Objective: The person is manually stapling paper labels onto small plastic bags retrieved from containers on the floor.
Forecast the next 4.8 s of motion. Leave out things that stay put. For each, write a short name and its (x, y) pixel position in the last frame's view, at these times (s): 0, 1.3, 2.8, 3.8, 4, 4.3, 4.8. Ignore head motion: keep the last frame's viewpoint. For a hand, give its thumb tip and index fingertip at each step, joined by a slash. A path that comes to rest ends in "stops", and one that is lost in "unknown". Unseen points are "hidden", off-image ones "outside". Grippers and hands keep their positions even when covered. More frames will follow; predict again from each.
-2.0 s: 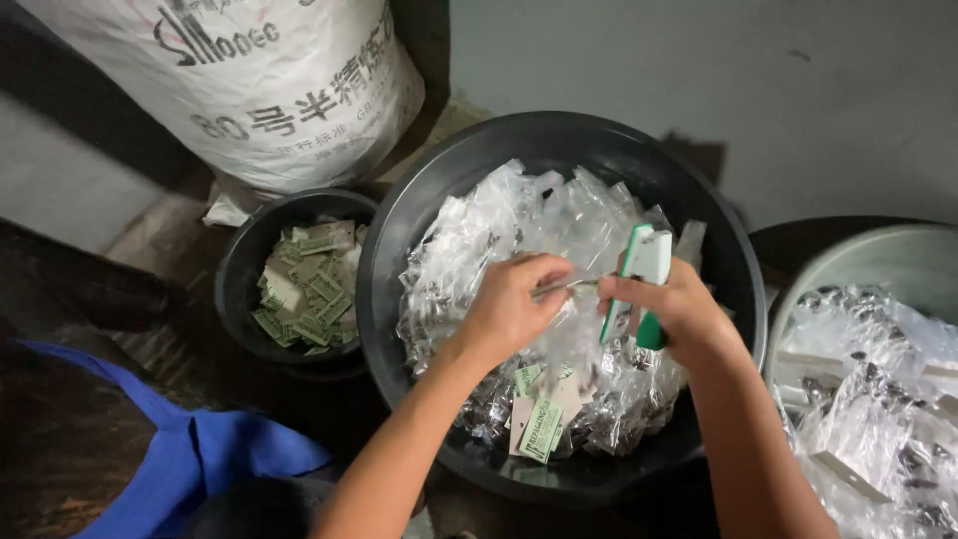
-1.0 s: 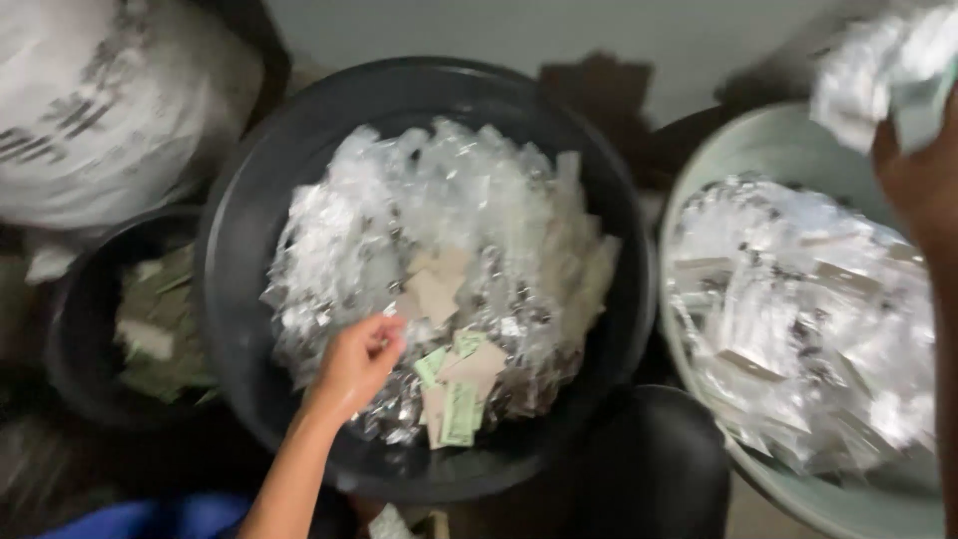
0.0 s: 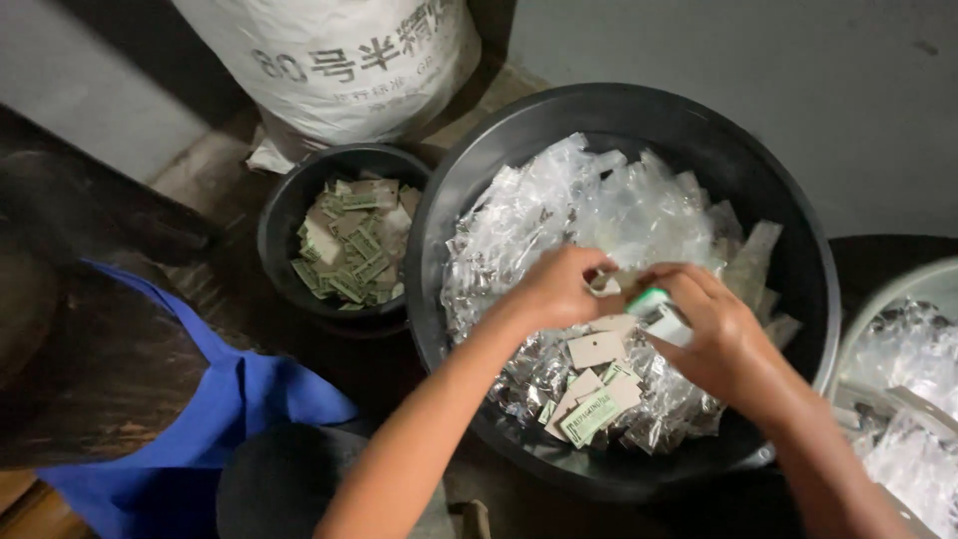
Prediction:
green and white stapler: (659, 314) (919, 249) (886, 286) (892, 247) (908, 250) outside (876, 246)
green printed paper label: (606, 284) (818, 220) (781, 258) (760, 242) (813, 220) (864, 219) (763, 232)
bunch of small clear plastic bags: hidden (728, 239) (752, 300) (752, 288) (782, 275) (806, 264) (752, 276)
left hand: (632, 313)/(615, 301) (730, 211)/(726, 217) (799, 310)/(822, 275) (752, 253)/(752, 250) (835, 247)/(814, 222) (663, 239)/(628, 236) (648, 200)/(636, 217)
right hand: (656, 324)/(649, 296) (852, 236)/(892, 213) (803, 281)/(834, 260) (843, 218)/(834, 224) (829, 240)/(876, 227) (887, 228)/(921, 234) (802, 246)/(848, 237)

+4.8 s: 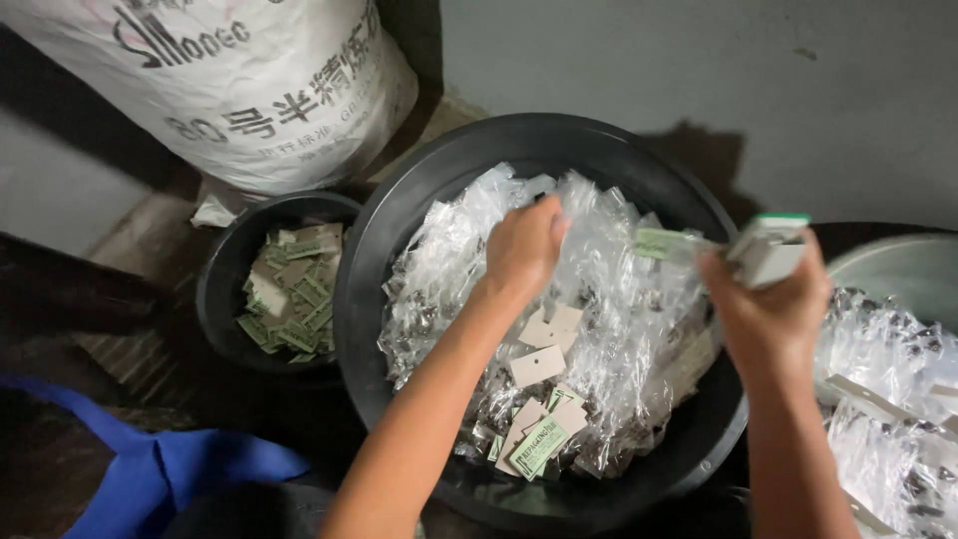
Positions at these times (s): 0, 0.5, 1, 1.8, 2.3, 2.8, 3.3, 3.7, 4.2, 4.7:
green and white stapler: (769, 250) (723, 267) (750, 276) (676, 248) (844, 245) (877, 254) (876, 265) (712, 257) (731, 272) (719, 259)
green printed paper label: (669, 246) (629, 251) (645, 255) (621, 303) (764, 251) (783, 204) (776, 210) (646, 240) (646, 243) (633, 266)
bunch of small clear plastic bags: (666, 289) (608, 279) (629, 310) (625, 344) (668, 303) (716, 257) (714, 251) (627, 264) (632, 299) (616, 305)
left hand: (564, 223)/(553, 241) (635, 319)/(588, 237) (630, 317)/(647, 272) (633, 318)/(617, 301) (587, 259)/(601, 251) (635, 242)/(619, 264) (588, 252)/(580, 265) (626, 216)/(609, 211) (649, 269)/(669, 219) (609, 277)/(627, 259)
right hand: (706, 256)/(744, 243) (662, 257)/(685, 249) (676, 274)/(706, 258) (650, 217)/(656, 256) (811, 215)/(807, 217) (800, 237)/(832, 237) (801, 249)/(826, 263) (653, 269)/(681, 249) (656, 274)/(689, 254) (657, 262)/(687, 247)

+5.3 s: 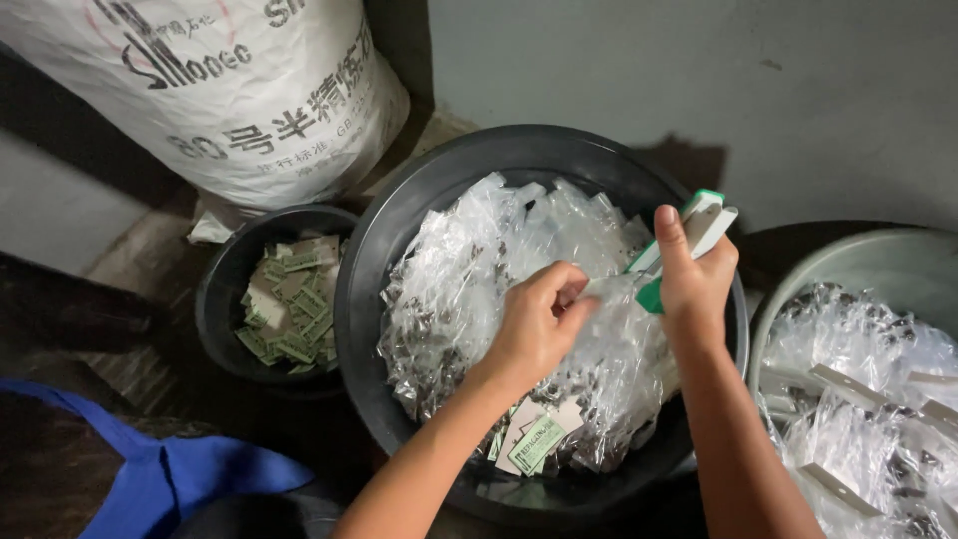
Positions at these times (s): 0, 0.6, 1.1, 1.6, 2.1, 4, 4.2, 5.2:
green and white stapler: (683, 244) (660, 255) (650, 266) (626, 264) (635, 277) (909, 364) (745, 289) (827, 265)
green printed paper label: (611, 284) (593, 296) (585, 245) (569, 266) (564, 275) hidden hidden hidden
bunch of small clear plastic bags: (614, 329) (599, 338) (569, 288) (570, 307) (553, 185) hidden hidden hidden
green printed paper label: hidden hidden hidden hidden hidden (522, 337) (536, 296) (740, 230)
left hand: (603, 307)/(591, 293) (592, 315)/(579, 306) (585, 299)/(538, 245) (543, 288)/(533, 270) (561, 272)/(505, 166) (507, 346)/(504, 337) (524, 299)/(523, 282) (615, 346)/(608, 339)
right hand: (663, 215)/(669, 246) (647, 223)/(647, 252) (604, 283)/(625, 269) (598, 286)/(618, 274) (592, 290)/(608, 277) (847, 357)/(867, 343) (699, 314)/(737, 280) (773, 255)/(799, 246)

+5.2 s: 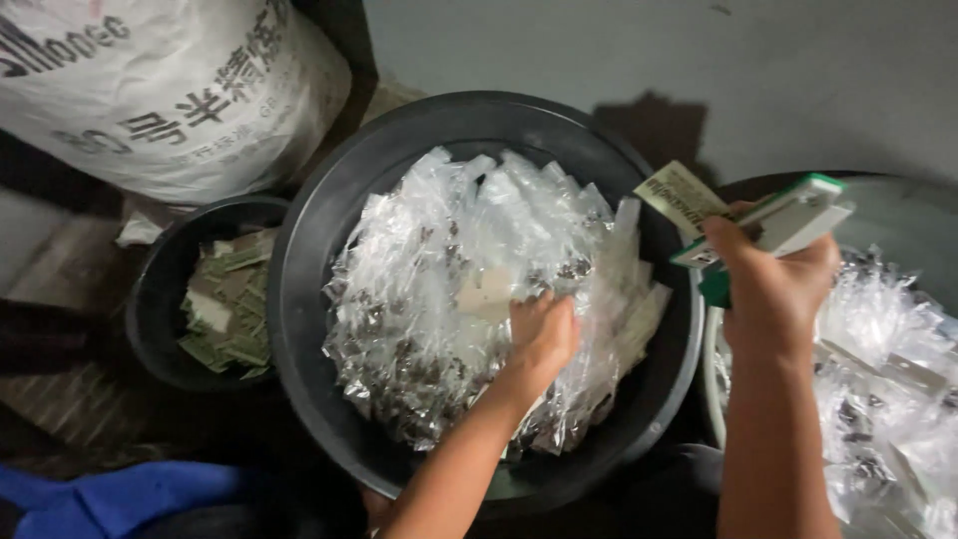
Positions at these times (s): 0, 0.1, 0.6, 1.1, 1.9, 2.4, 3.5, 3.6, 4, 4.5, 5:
green and white stapler: (771, 229) (769, 227) (711, 230) (658, 249) (692, 231) (620, 233) (850, 233) (797, 226) (622, 243) (655, 249) (645, 257)
green printed paper label: (681, 199) (677, 196) (610, 232) (569, 250) (534, 275) (567, 294) (743, 186) (680, 196) (568, 234) (567, 259) (555, 265)
bunch of small clear plastic bags: hidden hidden (561, 221) (540, 242) (550, 317) (574, 339) (688, 229) (649, 243) (544, 213) (554, 300) (559, 317)
left hand: (574, 322)/(568, 315) (555, 323)/(561, 332) (519, 193)/(505, 213) (556, 273)/(526, 196) (541, 284)/(544, 247) (584, 313)/(561, 295) (558, 285)/(535, 282) (542, 261)/(512, 257) (538, 262)/(498, 247) (550, 281)/(558, 243) (543, 311)/(557, 288)
right hand: (717, 222)/(742, 210) (710, 222)/(735, 211) (652, 241)/(673, 229) (585, 256)/(617, 242) (682, 205)/(691, 172) (605, 200)/(604, 230) (776, 206)/(816, 221) (722, 213)/(754, 218) (585, 252)/(619, 237) (590, 260)/(623, 250) (587, 266)/(605, 255)

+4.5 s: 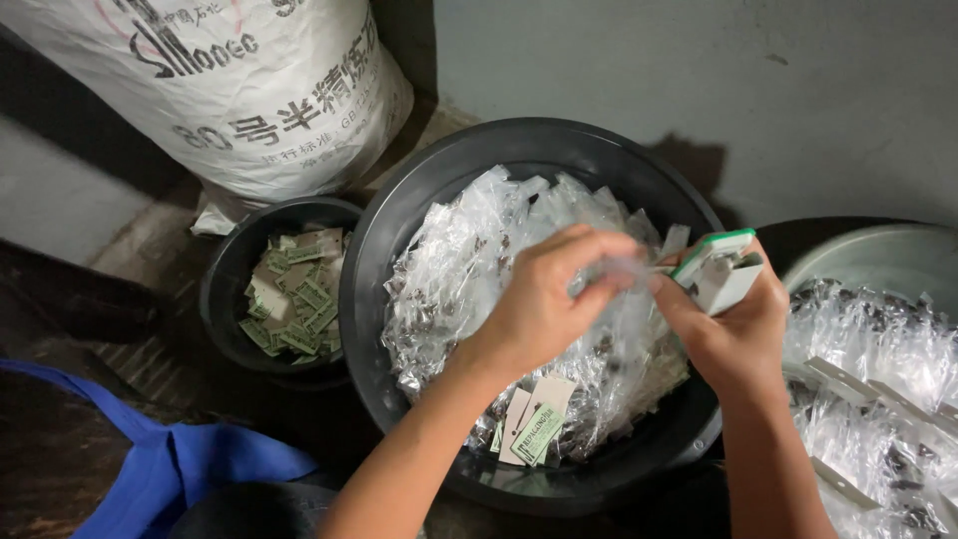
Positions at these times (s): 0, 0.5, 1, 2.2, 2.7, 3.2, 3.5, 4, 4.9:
green and white stapler: (718, 269) (711, 274) (769, 274) (857, 263) (764, 259) (684, 270) (703, 269) (704, 276) (679, 255)
green printed paper label: (636, 269) (626, 274) (641, 279) (767, 218) (666, 230) (614, 259) (615, 244) (641, 274) (611, 301)
bunch of small clear plastic bags: (621, 307) (626, 322) (637, 327) (707, 258) (618, 263) (600, 222) (615, 274) (622, 308) (613, 340)
left hand: (624, 286)/(637, 252) (614, 313)/(632, 292) (619, 294)/(610, 281) (622, 357)/(616, 362) (559, 216)/(532, 227) (586, 175)/(566, 175) (637, 333)/(615, 303) (625, 275)/(651, 269) (630, 320)/(620, 289)
right hand: (654, 275)/(687, 268) (653, 279)/(670, 270) (717, 236)/(738, 232) (795, 253)/(821, 258) (705, 253)/(726, 244) (633, 275)/(658, 261) (643, 266)/(672, 258) (635, 276)/(670, 263) (658, 224)/(662, 262)

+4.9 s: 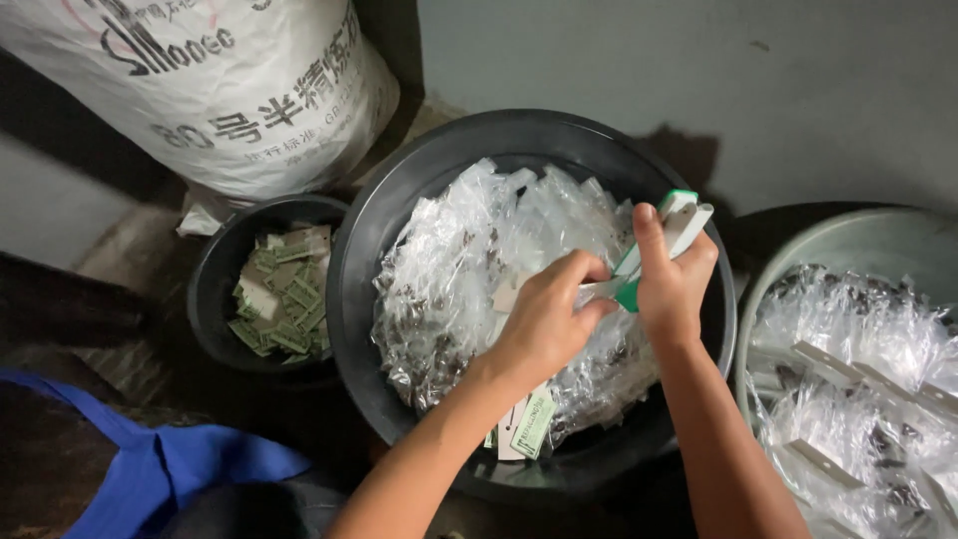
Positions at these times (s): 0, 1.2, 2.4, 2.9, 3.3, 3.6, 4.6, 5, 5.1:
green and white stapler: (665, 243) (659, 241) (640, 251) (630, 256) (629, 258) (638, 269) outside outside (933, 432)
green printed paper label: (599, 290) (598, 293) (570, 255) (569, 264) (567, 262) (566, 278) (949, 205) (903, 397) (879, 405)
bunch of small clear plastic bags: (602, 329) (603, 337) (563, 251) (557, 247) (514, 175) (567, 313) (837, 235) outside outside
left hand: (617, 308)/(606, 278) (608, 316)/(593, 297) (592, 299)/(536, 218) (581, 277)/(535, 212) (468, 192)/(498, 184) (574, 300)/(573, 257) (524, 382)/(530, 359) (492, 362)/(495, 346) (485, 355)/(488, 339)
right hand: (643, 213)/(649, 251) (642, 213)/(643, 247) (595, 272)/(611, 257) (583, 268)/(606, 257) (584, 279)/(605, 268) (592, 279)/(610, 278) (929, 202)/outside outside (931, 448)/(953, 451)

